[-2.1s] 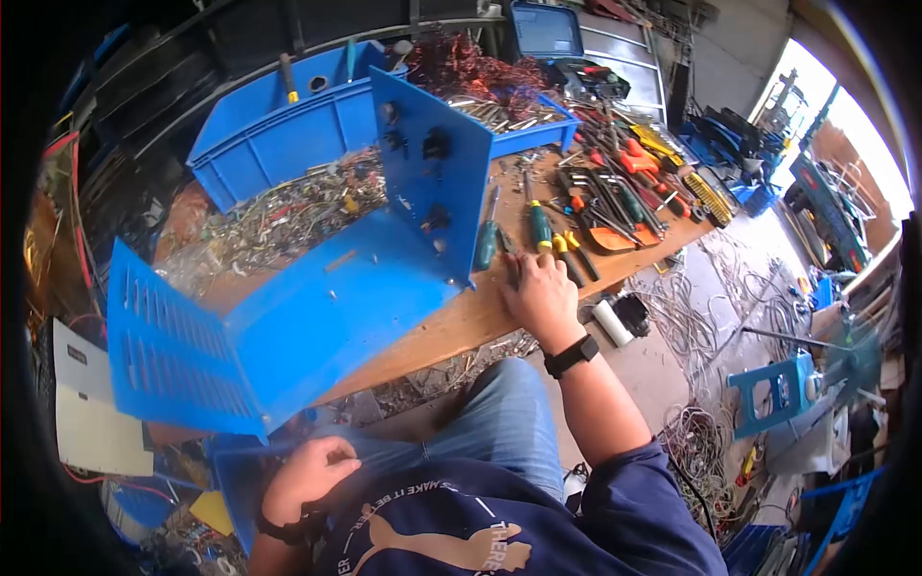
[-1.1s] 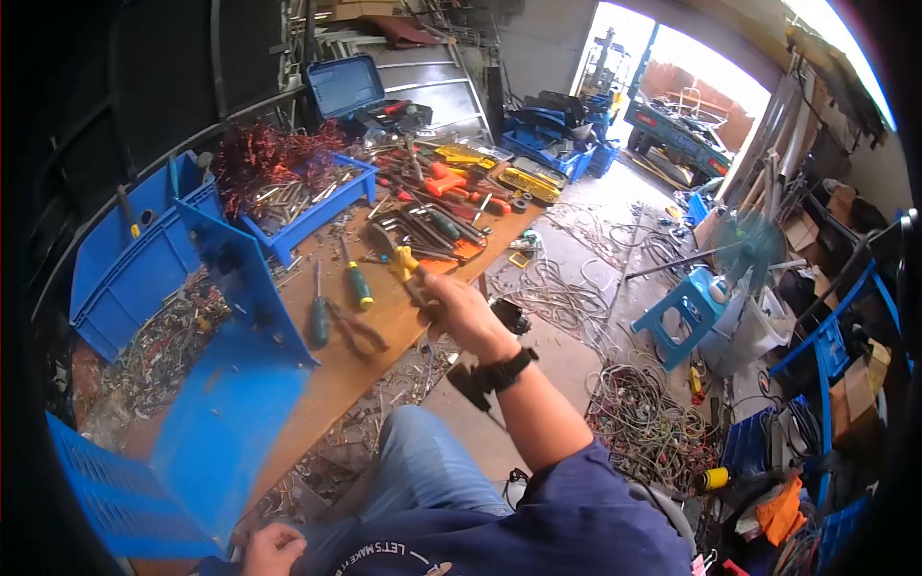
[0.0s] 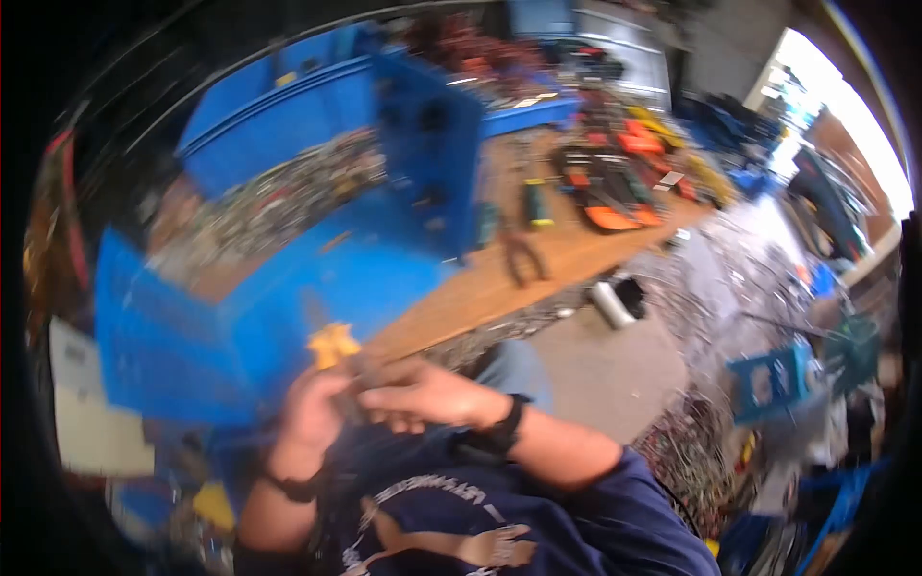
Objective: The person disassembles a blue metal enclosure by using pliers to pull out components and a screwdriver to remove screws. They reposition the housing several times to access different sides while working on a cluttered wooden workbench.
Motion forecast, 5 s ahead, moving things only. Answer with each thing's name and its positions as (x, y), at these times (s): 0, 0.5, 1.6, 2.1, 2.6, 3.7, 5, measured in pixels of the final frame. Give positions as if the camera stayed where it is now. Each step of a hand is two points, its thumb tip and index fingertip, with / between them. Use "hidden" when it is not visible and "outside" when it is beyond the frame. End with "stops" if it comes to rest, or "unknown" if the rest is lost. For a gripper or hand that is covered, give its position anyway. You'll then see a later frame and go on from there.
yellow and black pliers: (334, 348) (338, 347) (305, 326) (303, 315) (338, 364) (569, 219) (554, 225)
red and grey needle-nose pliers: (517, 251) (517, 251) (517, 251) (517, 251) (517, 251) (517, 251) (518, 274)
left hand: (339, 376)/(367, 355) (335, 376)/(343, 366) (319, 352)/(297, 320) (312, 344)/(289, 310) (341, 397)/(348, 368) (332, 453)/(334, 438) (350, 485)/(353, 480)
right hand: (366, 390)/(368, 408) (346, 387)/(341, 400) (296, 391)/(301, 396) (401, 384)/(396, 370) (510, 282)/(516, 263) (565, 243)/(586, 229) (550, 297)/(551, 288)

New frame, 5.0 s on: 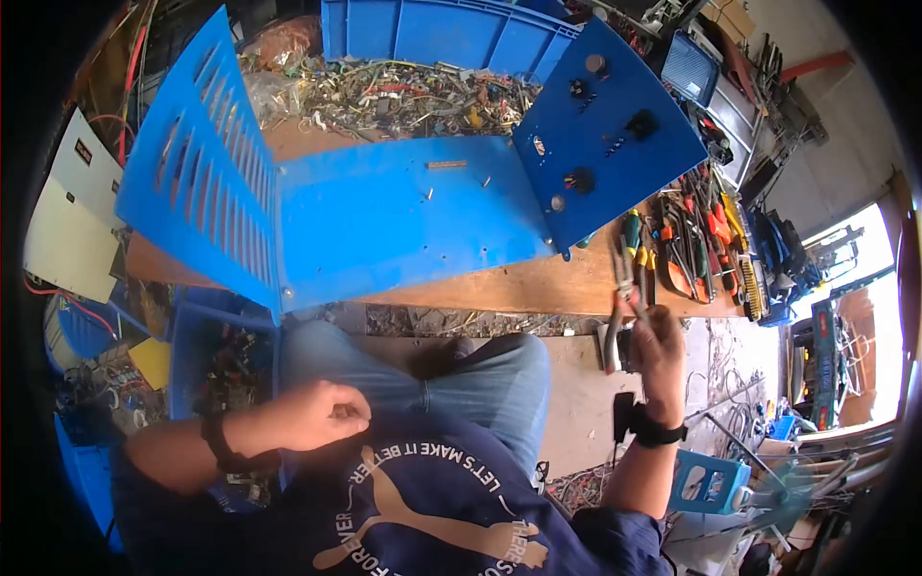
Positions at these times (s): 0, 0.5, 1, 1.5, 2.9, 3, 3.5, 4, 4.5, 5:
red and grey needle-nose pliers: (627, 292) (437, 265) (436, 246) (438, 243) (460, 230) (458, 231) (474, 217) (462, 228) stops
left hand: (366, 424)/(367, 419) (424, 323)/(427, 335) (420, 291)/(428, 307) (422, 284)/(424, 300) (176, 302)/(146, 268) (208, 274)/(166, 233) (209, 250)/(183, 225) (211, 247)/(188, 227) stops
right hand: (638, 324)/(641, 317) (452, 297)/(448, 298) (451, 274)/(443, 269) (460, 269)/(458, 264) (463, 255)/(495, 248) (459, 257)/(492, 249) (489, 245)/(510, 221) (482, 250)/(497, 243) (498, 242)/(505, 225) (484, 245)/(498, 230)

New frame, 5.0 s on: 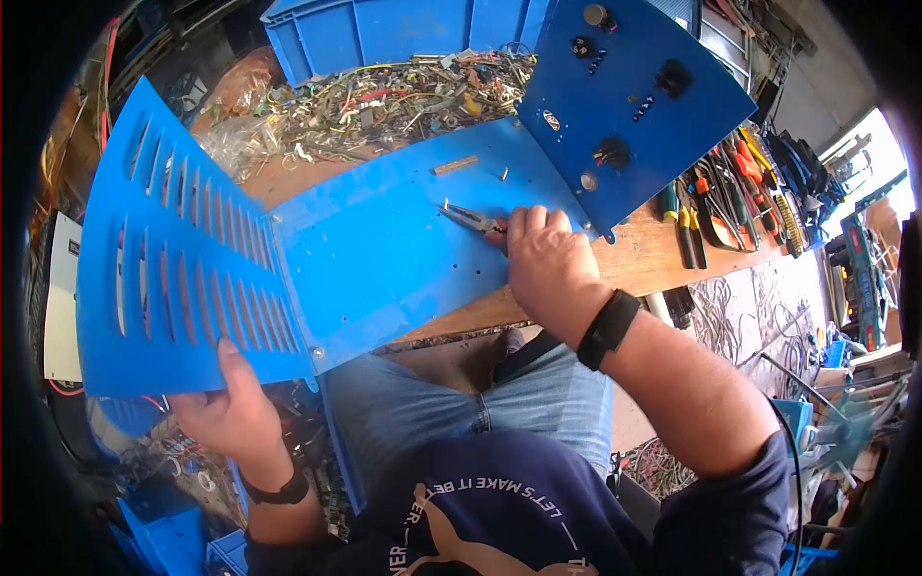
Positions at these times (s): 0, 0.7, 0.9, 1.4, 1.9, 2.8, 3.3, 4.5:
red and grey needle-nose pliers: (491, 228) (493, 228) (498, 221) (492, 222) (492, 215) (492, 208) (487, 228) (496, 201)
blue metal enclosure: (413, 236) (437, 232) stops
left hand: (217, 344)/(189, 325) (454, 187)/(431, 191) (451, 190)/(435, 192) (448, 198)/(440, 195) stops
right hand: (519, 249)/(530, 228) (519, 243)/(530, 228) (521, 228)/(530, 217) (526, 249)/(531, 216) (522, 230)/(518, 202) (525, 216)/(520, 191) (514, 268)/(522, 227) (528, 201)/(524, 185)

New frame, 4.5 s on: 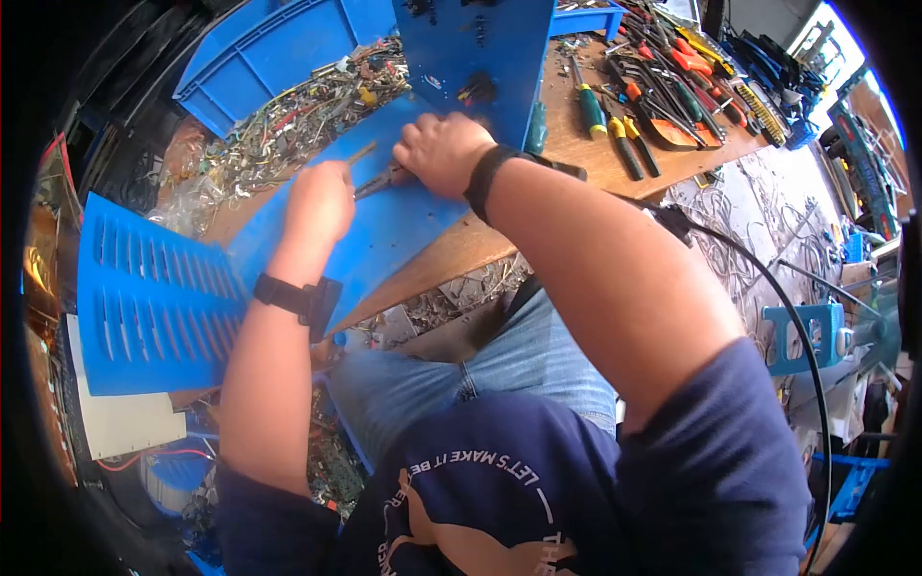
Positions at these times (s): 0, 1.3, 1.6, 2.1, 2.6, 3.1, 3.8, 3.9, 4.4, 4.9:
red and grey needle-nose pliers: (392, 176) (392, 190) (401, 182) (403, 187) (423, 182) (379, 188) (412, 185) (419, 184) (380, 186) (390, 190)
left hand: (348, 188)/(343, 187) (393, 132)/(383, 126) (404, 138)/(391, 137) (401, 144)/(390, 144) stops
right hand: (421, 165)/(416, 151) (389, 221)/(366, 219) (400, 209)/(374, 214) (413, 179)/(388, 194) (437, 168)/(418, 195) (380, 193)/(351, 205) (418, 182)/(402, 197) (429, 174)/(413, 192) (380, 193)/(358, 198) (389, 189)/(366, 201)

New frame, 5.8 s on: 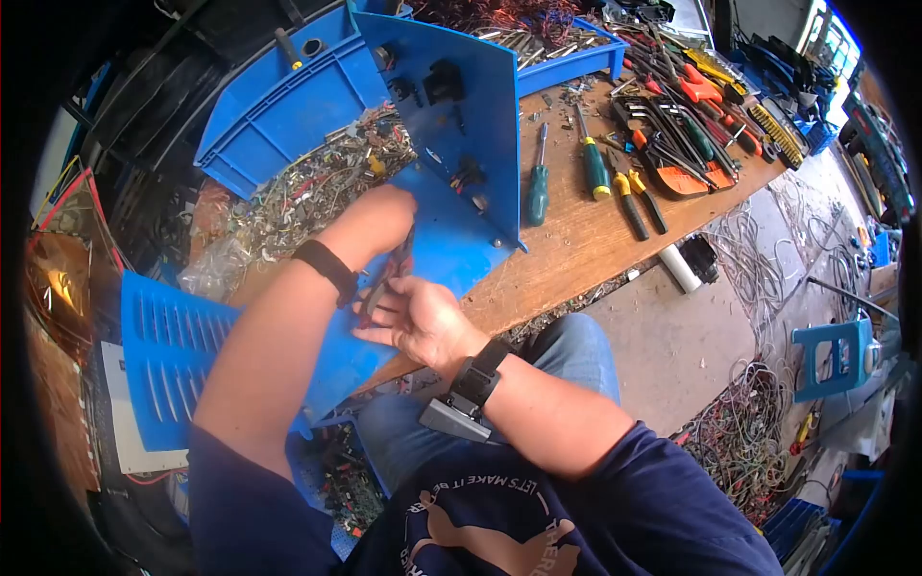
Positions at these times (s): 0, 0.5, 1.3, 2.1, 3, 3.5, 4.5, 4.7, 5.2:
red and grey needle-nose pliers: (395, 269) (391, 267) (397, 269) (427, 265) (420, 261) (435, 286) (423, 269) stops
left hand: (402, 219)/(400, 220) (403, 222)/(398, 221) (404, 220)/(400, 220) (403, 220)/(398, 219) (404, 221)/(399, 221) (389, 227)/(375, 239) (414, 288)/(432, 294) (417, 290)/(432, 301) (416, 286)/(430, 276)
right hand: (393, 281)/(376, 282) (392, 273)/(371, 285) (399, 275)/(382, 286) (434, 257)/(423, 270) (429, 258)/(415, 272) (442, 300)/(423, 293) (455, 275)/(455, 267) (449, 273)/(452, 269) (416, 316)/(440, 274)

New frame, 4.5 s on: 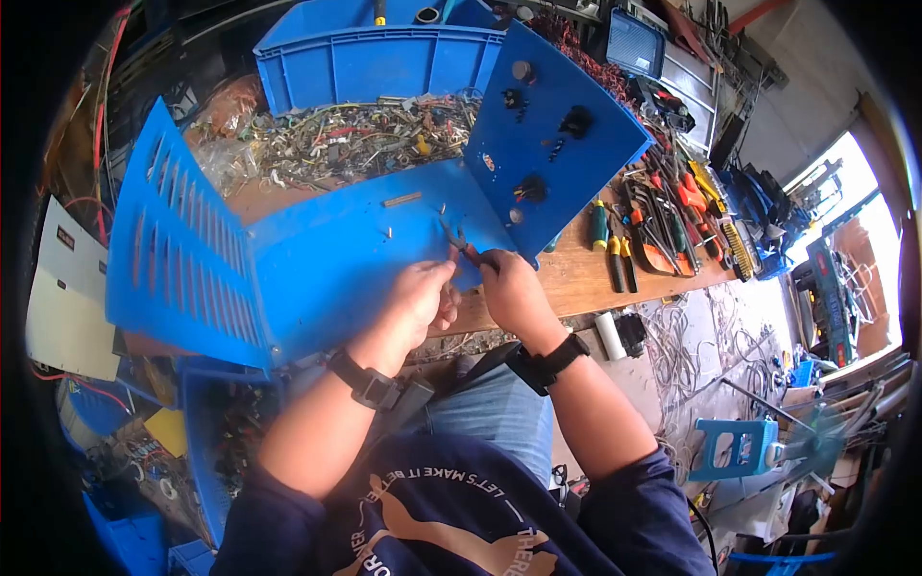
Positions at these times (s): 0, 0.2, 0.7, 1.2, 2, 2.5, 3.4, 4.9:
red and grey needle-nose pliers: (460, 249) (455, 247) (451, 251) (451, 245) (467, 233) (450, 244) (462, 236) (569, 341)
left hand: (450, 261)/(459, 274) (451, 264)/(458, 279) (444, 262)/(455, 258) (442, 267)/(449, 266) (480, 250)/(471, 266) (447, 260)/(437, 274) (469, 259)/(460, 271) (386, 231)/(388, 229)
right hand: (486, 264)/(482, 259) (477, 261)/(475, 259) (443, 287)/(467, 259) (438, 282)/(473, 259) (483, 279)/(488, 235) (435, 278)/(470, 261) (466, 291)/(485, 246) (574, 364)/(555, 353)

